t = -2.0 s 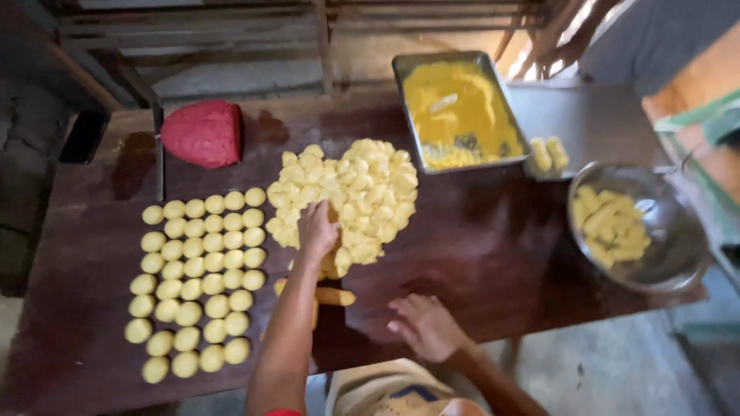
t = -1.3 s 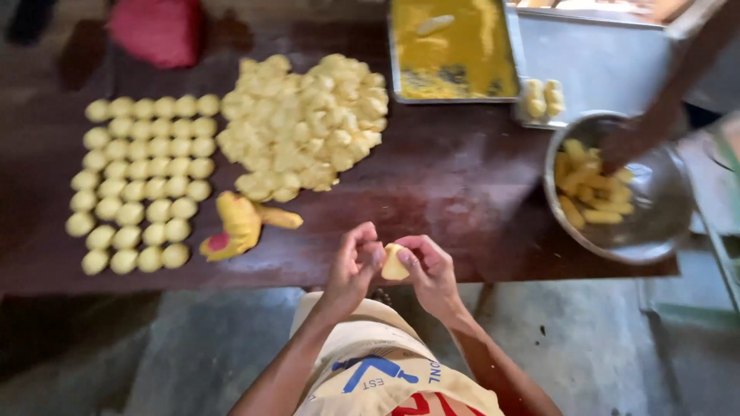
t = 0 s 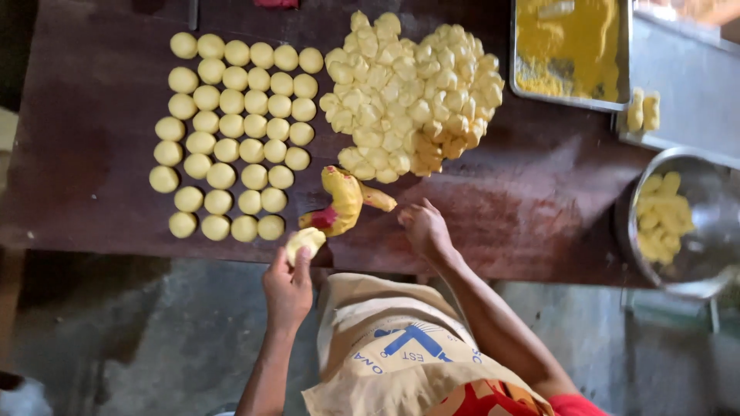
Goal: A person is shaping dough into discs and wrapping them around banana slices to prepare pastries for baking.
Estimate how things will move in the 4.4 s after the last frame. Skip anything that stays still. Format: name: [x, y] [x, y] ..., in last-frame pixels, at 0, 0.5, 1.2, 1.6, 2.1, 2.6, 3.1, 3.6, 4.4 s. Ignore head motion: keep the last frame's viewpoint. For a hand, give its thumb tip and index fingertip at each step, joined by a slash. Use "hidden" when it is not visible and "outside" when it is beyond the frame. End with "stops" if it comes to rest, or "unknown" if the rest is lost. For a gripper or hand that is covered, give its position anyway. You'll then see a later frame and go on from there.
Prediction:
pale dough piece: [304, 244] [496, 250] [466, 228] [464, 226] [465, 225] [470, 226] [464, 222] [455, 230] [460, 233]
left hand: [304, 247]/[294, 237] [501, 249]/[495, 242] [459, 219]/[452, 221] [465, 228]/[451, 222] [464, 230]/[459, 230] [467, 226]/[463, 224] [474, 277]/[474, 248] [469, 289]/[474, 245] [463, 212]/[461, 202]
right hand: [401, 215]/[399, 212] [517, 267]/[515, 246] [474, 221]/[477, 217] [474, 223]/[477, 217] [465, 251]/[466, 234] [473, 256]/[470, 238] [464, 194]/[487, 172] [430, 182]/[461, 156] [468, 206]/[468, 204]

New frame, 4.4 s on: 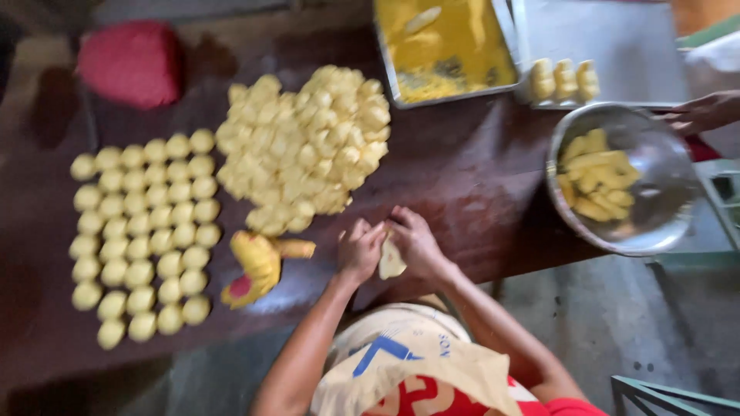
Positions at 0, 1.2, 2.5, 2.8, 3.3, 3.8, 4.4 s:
pale dough piece: [391, 257] [390, 254] [389, 262] [390, 263] [390, 235] [389, 210] [388, 222]
left hand: [386, 235]/[384, 225] [385, 260]/[384, 245] [386, 267]/[386, 258] [384, 271]/[388, 256] [364, 297]/[367, 270] [229, 330]/[225, 319] [268, 317]/[260, 299]
right hand: [390, 228]/[390, 225] [394, 257]/[395, 242] [391, 268]/[392, 253] [390, 270]/[392, 254] [366, 294]/[382, 259] [378, 181]/[405, 158] [376, 185]/[401, 176]

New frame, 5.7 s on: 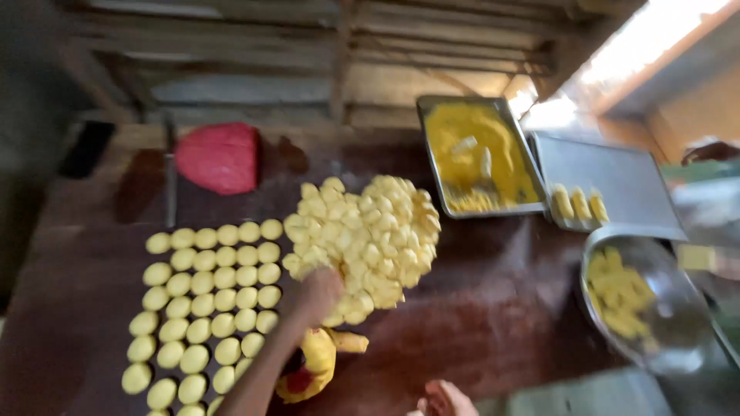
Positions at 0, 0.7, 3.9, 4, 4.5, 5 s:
yellow and red dough log: [318, 358] [318, 358] [373, 343] [371, 341] [359, 362] [362, 352]
pale dough piece: hidden [313, 234] [418, 306] stops
left hand: [336, 285]/[333, 297] [318, 244]/[313, 233] unknown
right hand: [433, 394]/[440, 384] [389, 397]/[400, 386] [375, 340]/[378, 333] [381, 335]/[382, 334] [381, 373]/[382, 353] [362, 338]/[367, 349]

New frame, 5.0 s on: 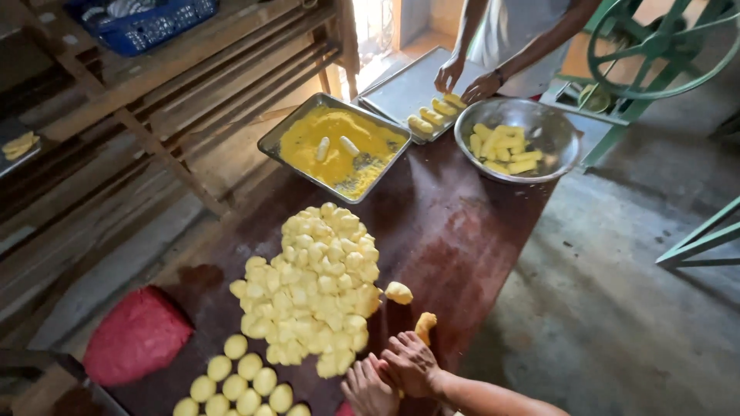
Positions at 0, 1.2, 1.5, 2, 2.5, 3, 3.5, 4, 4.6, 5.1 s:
yellow and red dough log: [391, 370] [391, 366] [375, 332] [394, 374] [403, 374] [391, 347] [413, 388] [384, 351] [400, 355] [387, 361]
left hand: [376, 358]/[373, 365] [379, 371]/[356, 365] [356, 326]/[314, 338] [407, 395]/[369, 390] [399, 370]/[368, 371] [364, 334]/[330, 335] [448, 379]/[428, 361] [394, 315]/[357, 321] [410, 337]/[394, 349] [397, 356]/[381, 362]
right hand: [378, 361]/[391, 364] [387, 377]/[378, 337] [344, 314]/[343, 271] [404, 385]/[389, 346] [403, 377]/[393, 346] [376, 322]/[374, 282] [443, 368]/[432, 339] [395, 270]/[386, 237] [398, 254]/[388, 228] [457, 293]/[437, 287]

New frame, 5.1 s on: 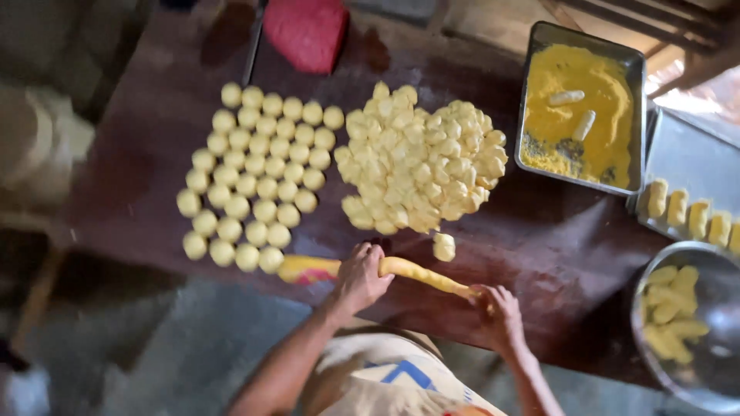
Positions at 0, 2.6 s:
yellow and red dough log: [382, 267] [349, 385]
right hand: [472, 312]/[469, 290] outside

